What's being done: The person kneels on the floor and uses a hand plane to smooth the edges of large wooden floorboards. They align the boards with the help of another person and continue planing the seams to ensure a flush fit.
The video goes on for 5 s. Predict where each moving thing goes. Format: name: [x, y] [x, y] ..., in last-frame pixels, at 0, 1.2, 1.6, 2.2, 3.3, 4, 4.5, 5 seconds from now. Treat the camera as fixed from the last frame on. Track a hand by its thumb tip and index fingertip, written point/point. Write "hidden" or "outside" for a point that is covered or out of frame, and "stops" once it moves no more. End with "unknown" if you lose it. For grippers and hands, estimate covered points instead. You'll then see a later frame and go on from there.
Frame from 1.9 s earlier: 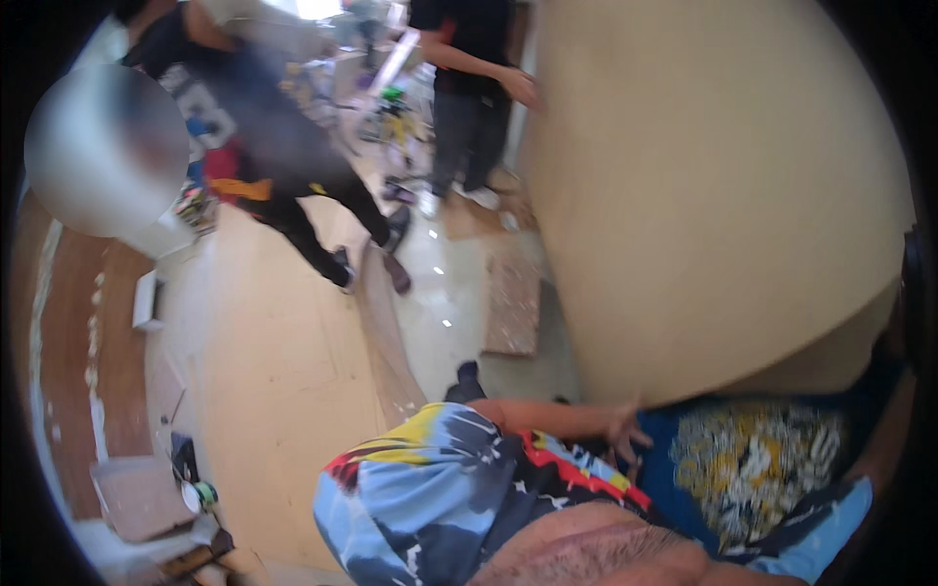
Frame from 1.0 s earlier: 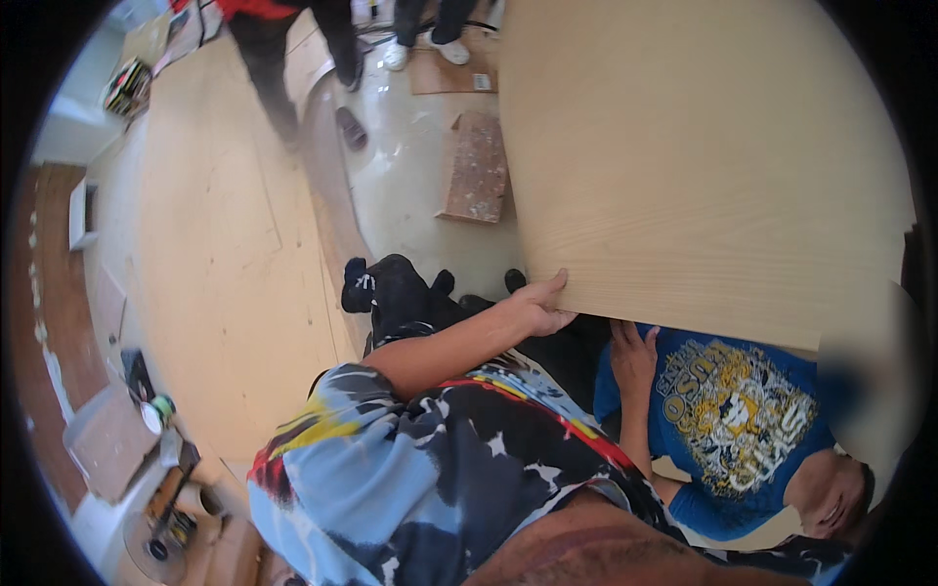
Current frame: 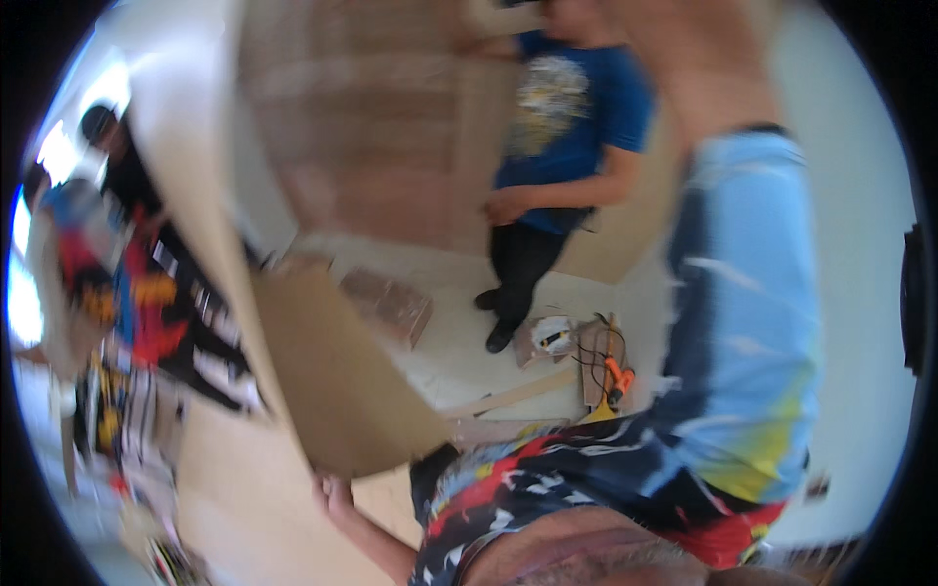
large light wood-grain laminate sheet: [278, 293] [359, 548] [419, 525] [407, 567] outside outside [410, 573] [470, 563]
left hand: [312, 471]/[315, 462] outside outside outside unknown
right hand: [522, 212]/[519, 193] [720, 408]/[738, 341] [612, 545]/[627, 517] outside/[588, 582] outside outside outside outside

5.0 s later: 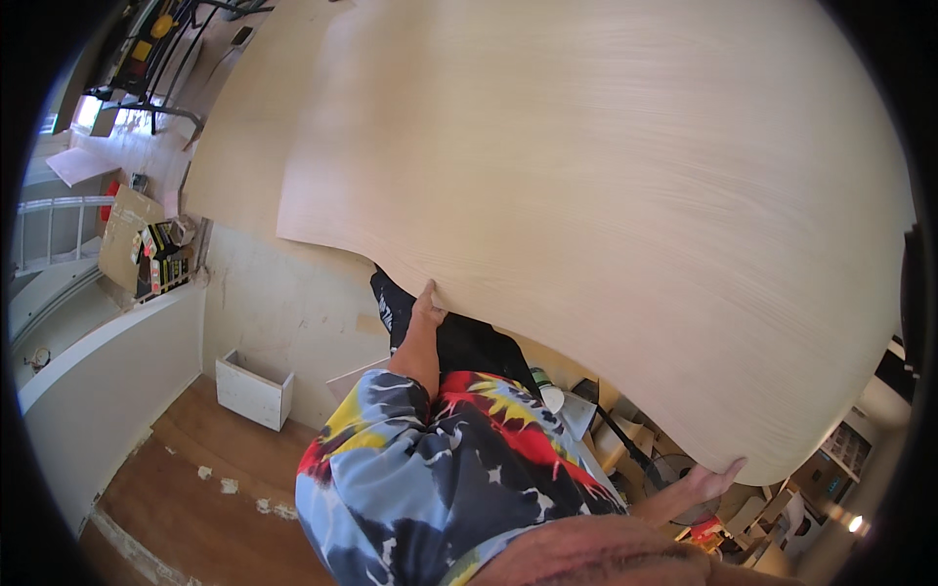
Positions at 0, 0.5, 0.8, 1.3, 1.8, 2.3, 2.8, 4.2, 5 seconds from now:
large light wood-grain laminate sheet: [579, 176] [555, 179] [548, 179] [507, 184] [472, 194] [521, 210] [514, 212] [451, 155] [451, 155]
left hand: [431, 277]/[438, 280] [398, 259]/[390, 256] [359, 304]/[354, 301] [359, 268]/[351, 261] [310, 258]/[307, 255] [364, 284]/[356, 273] [388, 299]/[376, 286] [421, 293]/[418, 296] [452, 342]/[445, 335]
right hand: [744, 458]/[745, 443] [611, 390]/[616, 376] [600, 368]/[606, 355] [548, 356]/[552, 345] [526, 364]/[528, 354] [541, 359]/[546, 357] [527, 346]/[527, 342] [557, 323]/[555, 321] [545, 424]/[547, 412]

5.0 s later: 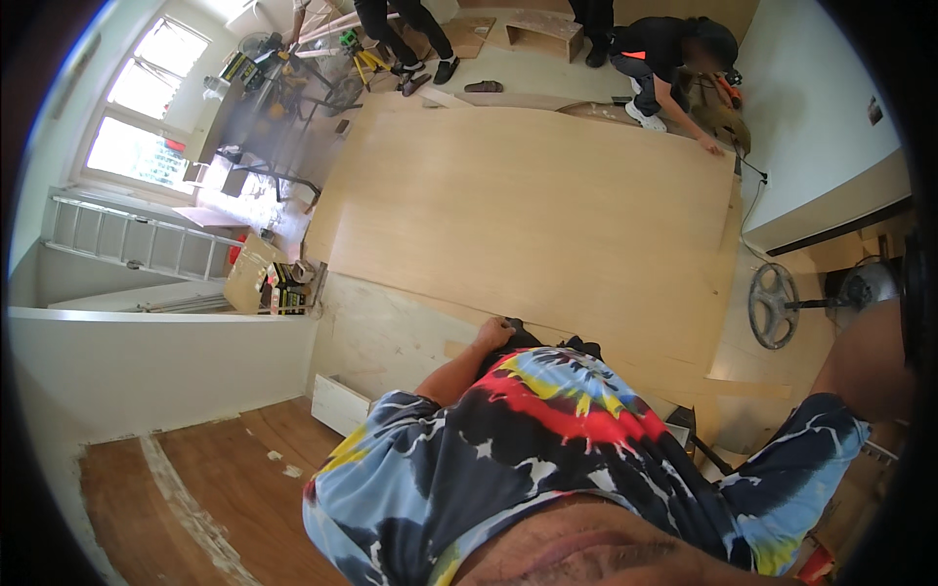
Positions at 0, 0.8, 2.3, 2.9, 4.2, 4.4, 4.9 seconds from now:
left hand: [513, 333]/[508, 331] [490, 328]/[486, 325] [492, 328]/[489, 329] [544, 289]/[540, 289] [618, 355]/[615, 358] [624, 346]/[620, 349] [605, 368]/[597, 369]
right hand: [587, 380]/[591, 371] [583, 370]/[589, 368] [593, 415]/[590, 422] [607, 395]/[600, 403] [675, 416]/[674, 414] [673, 418]/[671, 414] [653, 381]/[652, 379]

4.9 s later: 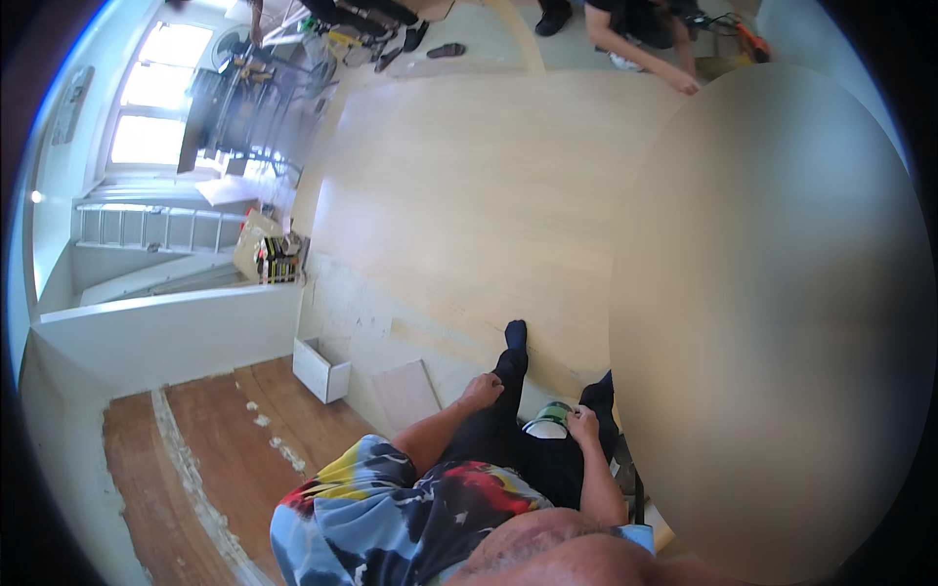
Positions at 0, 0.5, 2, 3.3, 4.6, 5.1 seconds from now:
large light wood-grain laminate sheet: [476, 198] [476, 198] [476, 198] [476, 198] [547, 242] [541, 248]
left hand: [501, 384]/[497, 382] [494, 376]/[482, 365] [507, 338]/[499, 326] [504, 334]/[495, 328] [518, 307]/[511, 314] [512, 306]/[507, 317]
right hand: [568, 408]/[572, 403] [568, 413]/[578, 422] [591, 302]/[601, 290] [605, 324]/[615, 302] [686, 364]/[707, 372] [697, 372]/[709, 379]

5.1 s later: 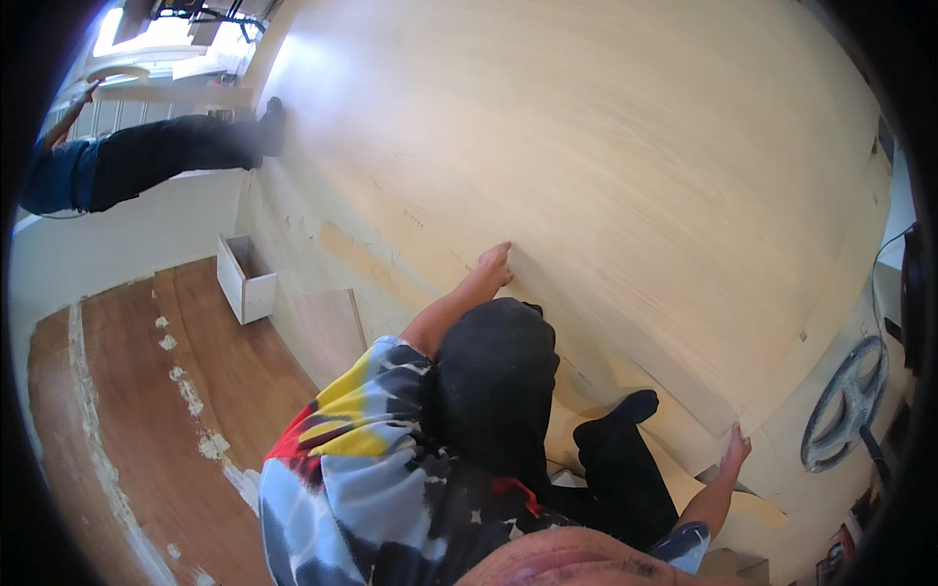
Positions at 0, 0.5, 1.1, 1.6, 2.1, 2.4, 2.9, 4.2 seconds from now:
large light wood-grain laminate sheet: [572, 161] [567, 149] [558, 108] [555, 95] stops
left hand: [506, 238]/[494, 252] [531, 231]/[520, 237] [484, 239]/[471, 238] [587, 177]/[578, 148] [656, 136]/[626, 110] [647, 152]/[619, 125] [714, 103]/[684, 89] [741, 93]/[709, 83]
right hand: [735, 420]/[741, 431] [715, 405]/[733, 412] [654, 330]/[679, 351] [635, 355]/[650, 360] [795, 211]/[807, 213] [830, 181]/[841, 180] [830, 169]/[839, 164] [837, 138]/[829, 111]

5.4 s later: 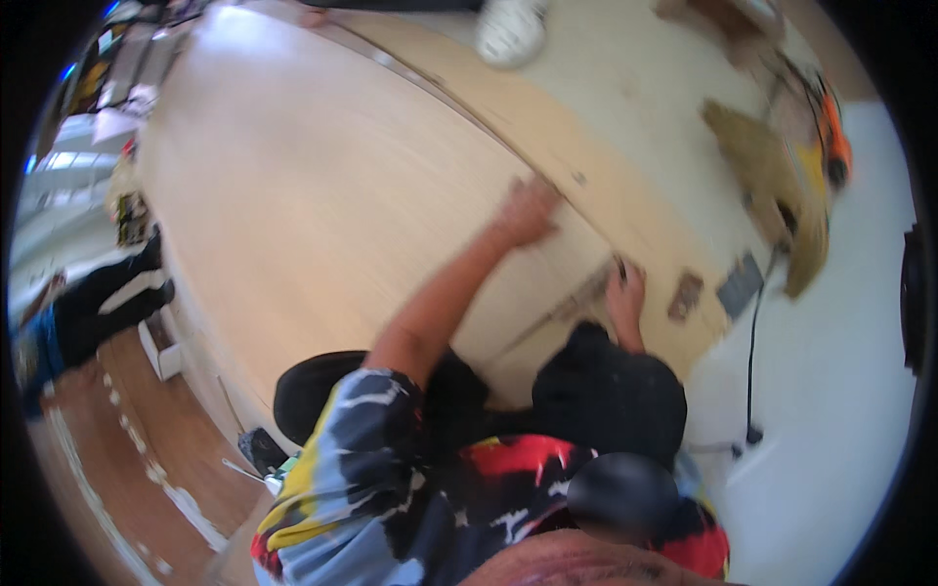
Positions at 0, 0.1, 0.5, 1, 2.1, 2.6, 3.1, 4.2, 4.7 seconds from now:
large light wood-grain laminate sheet: [308, 198] [346, 185] [345, 190] [258, 188] [267, 185] [268, 175] [265, 181] [259, 195] [268, 182]
wide gray-brown plywood strip: [432, 95] [463, 96] [483, 127] [472, 156] [491, 162] [524, 175] [498, 165] [471, 157] [466, 155]
small dark cutter: [621, 270] [635, 269] [624, 285] [623, 272] [611, 243] [646, 299] hidden [602, 223] [590, 224]
left hand: [563, 221]/[566, 186] [563, 222]/[568, 188] [539, 226]/[540, 206] [423, 293]/[425, 282] [404, 313]/[395, 308] [392, 318]/[389, 308] [384, 322]/[385, 310] [397, 328]/[389, 320] [414, 312]/[410, 306]
right hand: [619, 271]/[627, 257] [622, 269]/[633, 258] [611, 278]/[630, 267] [613, 269]/[628, 253] [579, 287]/[602, 232] [631, 284]/[649, 285] [618, 256]/[609, 262] [587, 238]/[591, 213] [578, 244]/[581, 216]

